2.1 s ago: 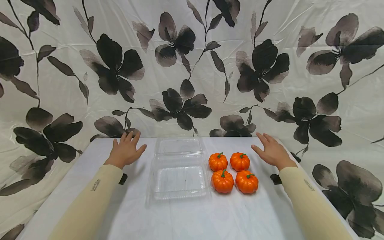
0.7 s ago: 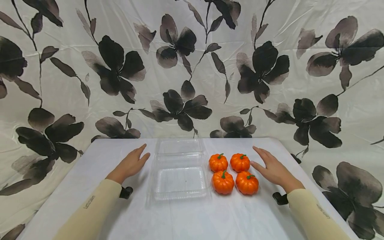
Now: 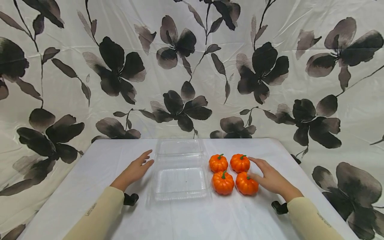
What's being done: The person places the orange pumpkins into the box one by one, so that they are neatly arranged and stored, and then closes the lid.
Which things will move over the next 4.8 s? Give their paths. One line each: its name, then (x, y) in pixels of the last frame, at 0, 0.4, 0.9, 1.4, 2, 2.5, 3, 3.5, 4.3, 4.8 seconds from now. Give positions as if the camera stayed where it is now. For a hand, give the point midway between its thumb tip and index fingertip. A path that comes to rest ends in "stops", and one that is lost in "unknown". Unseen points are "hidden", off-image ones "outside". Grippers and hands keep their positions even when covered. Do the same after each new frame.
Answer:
small orange pumpkin: (247, 183) (247, 183) (247, 183) (247, 184) (247, 182) (248, 176) (244, 168) (238, 169) (228, 161) (219, 161)
right hand: (242, 165) (240, 171) (237, 176) (237, 178) (237, 178) (239, 171) (233, 165) (231, 165) (223, 157) (215, 157)

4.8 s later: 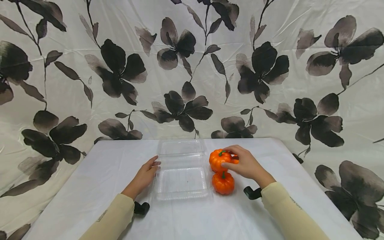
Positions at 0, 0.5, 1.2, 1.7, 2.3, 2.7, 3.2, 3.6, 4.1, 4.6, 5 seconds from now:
small orange pumpkin: (220, 161) (211, 162) (196, 168) (189, 171) (180, 175) (175, 179) (171, 180) (170, 182) stops
right hand: (215, 157) (207, 159) (192, 163) (184, 167) (176, 171) (171, 174) (167, 177) (166, 178) (166, 178) (168, 176) (172, 174)

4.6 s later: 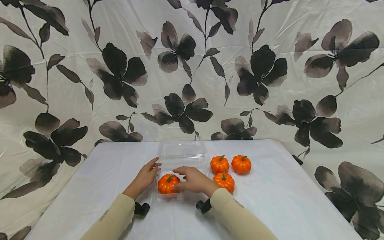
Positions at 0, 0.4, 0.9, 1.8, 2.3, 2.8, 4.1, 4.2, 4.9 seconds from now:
right hand: (168, 178) (173, 175) (181, 171) (198, 168) (207, 169) (213, 170) (218, 178) stops

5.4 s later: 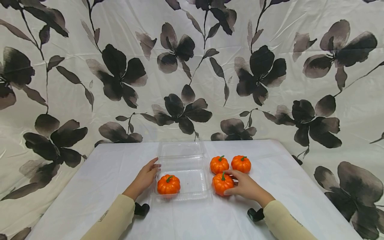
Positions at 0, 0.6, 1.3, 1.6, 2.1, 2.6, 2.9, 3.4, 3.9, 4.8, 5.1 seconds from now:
small orange pumpkin: (223, 184) (224, 184) (226, 177) (226, 175) (225, 170) (222, 167) (219, 167) (216, 167) (208, 169) (199, 176) (196, 178)
right hand: (217, 181) (218, 180) (221, 173) (221, 171) (220, 167) (217, 164) (215, 163) (210, 164) (204, 166) (195, 173) (192, 174)

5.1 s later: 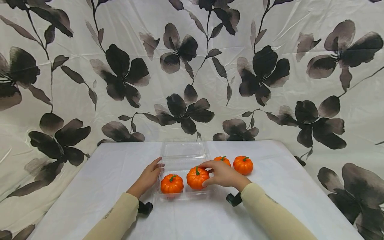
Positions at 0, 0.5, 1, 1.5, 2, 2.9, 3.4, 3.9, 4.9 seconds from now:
right hand: (194, 175) (193, 178) (193, 180) (193, 181) (194, 181) (201, 173) (207, 169) (213, 166) (226, 160)

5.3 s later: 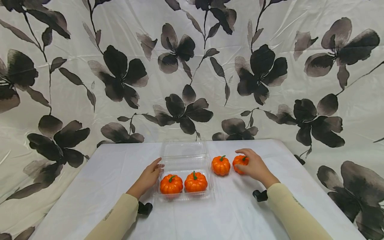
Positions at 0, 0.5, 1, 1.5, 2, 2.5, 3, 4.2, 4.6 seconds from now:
right hand: (229, 158) (233, 157) (236, 157) (236, 160) (237, 161) (237, 162) (237, 160) (234, 157) (232, 156)

